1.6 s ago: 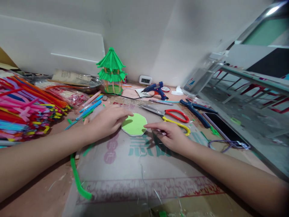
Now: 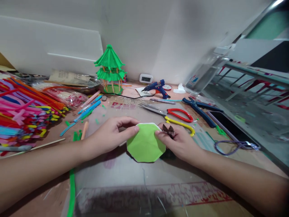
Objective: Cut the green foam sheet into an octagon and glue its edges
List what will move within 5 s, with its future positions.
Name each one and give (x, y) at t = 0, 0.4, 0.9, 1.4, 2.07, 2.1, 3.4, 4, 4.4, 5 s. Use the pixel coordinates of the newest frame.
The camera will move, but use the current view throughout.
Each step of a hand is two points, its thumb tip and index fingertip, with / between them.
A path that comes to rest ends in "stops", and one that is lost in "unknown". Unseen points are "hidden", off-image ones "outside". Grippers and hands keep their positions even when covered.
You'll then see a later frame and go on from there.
green foam octagon: (146, 142) (143, 143) (143, 143) (142, 142) (132, 127) (132, 127) (136, 129) stops
small pink-handled thread snips: (168, 131) (166, 133) (165, 133) (163, 127) (162, 133) (162, 133) (162, 146) (155, 155) (161, 148) (165, 139)
left hand: (140, 128)/(142, 130) (137, 130)/(139, 131) (140, 125)/(135, 134) (137, 120)/(130, 133) (131, 117)/(133, 109) (131, 118)/(133, 111) (129, 137)/(136, 142) (129, 136)/(133, 137) (132, 137)/(132, 137) (126, 125)/(130, 128)
right hand: (154, 132)/(164, 140) (151, 133)/(162, 142) (151, 134)/(163, 142) (150, 129)/(159, 139) (153, 130)/(144, 130) (153, 131)/(143, 130) (152, 139)/(142, 138) (152, 142)/(139, 142) (146, 144)/(151, 144) (155, 137)/(152, 138)

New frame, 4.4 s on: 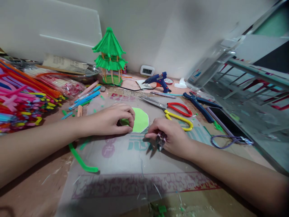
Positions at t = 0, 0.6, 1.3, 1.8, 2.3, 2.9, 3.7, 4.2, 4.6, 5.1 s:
small pink-handled thread snips: (160, 140) (165, 131) (153, 140) (152, 145) (155, 139) (154, 144) (150, 145) (150, 145) (157, 142) (161, 135)
left hand: (131, 128)/(131, 129) (125, 116)/(129, 119) (128, 132)/(134, 133) (127, 129)/(134, 131) (128, 128)/(131, 131) (132, 128)/(134, 128) (131, 127)/(133, 128) (127, 132)/(130, 137) (131, 124)/(128, 122) (129, 114)/(126, 113)
right hand: (145, 136)/(150, 136) (155, 129)/(151, 130) (151, 133)/(138, 130) (149, 136)/(136, 133) (153, 133)/(143, 133) (152, 133)/(140, 133) (152, 135)/(135, 132) (150, 135)/(135, 132) (151, 134)/(149, 133) (152, 132)/(151, 132)

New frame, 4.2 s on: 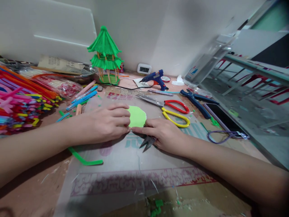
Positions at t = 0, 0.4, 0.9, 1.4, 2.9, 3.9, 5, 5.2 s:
small pink-handled thread snips: (148, 142) (154, 139) (157, 132) (158, 133) (160, 127) (172, 98) hidden hidden
left hand: (124, 130)/(128, 135) (128, 122)/(125, 120) (125, 113)/(123, 112) (124, 113)/(132, 113) (124, 118)/(132, 116) (116, 102)/(119, 99) (109, 95)/(117, 91) (110, 94)/(116, 96)
right hand: (147, 132)/(132, 130) (148, 132)/(146, 131) (149, 129)/(148, 130) (147, 130)/(143, 130) (155, 126)/(143, 125) (167, 102)/(161, 93) (174, 97)/(172, 94) (174, 97)/(171, 96)

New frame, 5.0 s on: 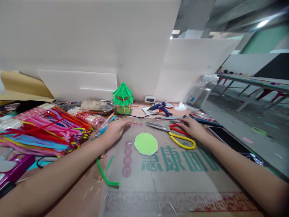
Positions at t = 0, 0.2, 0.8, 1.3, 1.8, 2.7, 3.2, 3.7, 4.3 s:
green foam octagon: (146, 144) (146, 144) (146, 144) (149, 139) (152, 148) (141, 137) (139, 131) (138, 129) (138, 127)
scissors with red and yellow handles: (170, 131) (170, 131) (170, 131) (170, 131) (170, 131) (170, 131) (171, 131) (145, 140) (145, 140)
left hand: (127, 125)/(132, 122) (127, 125)/(131, 125) (144, 147)/(142, 126) (149, 156)/(148, 127) (151, 149)/(148, 145) (142, 138)/(139, 132) (140, 131)/(136, 130) unknown
right hand: (178, 123)/(176, 120) (178, 123)/(175, 122) (168, 136)/(164, 125) (157, 149)/(155, 144) (160, 148)/(164, 151) (177, 123)/(173, 121) (181, 139)/(172, 129) (157, 133)/(153, 133) (195, 158)/(180, 147)

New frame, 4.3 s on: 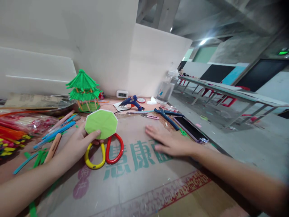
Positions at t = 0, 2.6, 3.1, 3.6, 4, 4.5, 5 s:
green foam octagon: (101, 124) (85, 111) (93, 116) (103, 123) (113, 130) (113, 135) (110, 140)
small pink-handled thread snips: (150, 117) (150, 117) (150, 117) (150, 116) (150, 115) (134, 128) (123, 125)
left hand: (106, 130)/(103, 122) (84, 118)/(81, 114) (90, 122)/(87, 118) unknown
right hand: (162, 149)/(149, 139) (112, 140)/(109, 127) outside (146, 130)/(143, 134) (152, 117)/(150, 118) (122, 131)/(127, 134) (131, 129)/(119, 120)

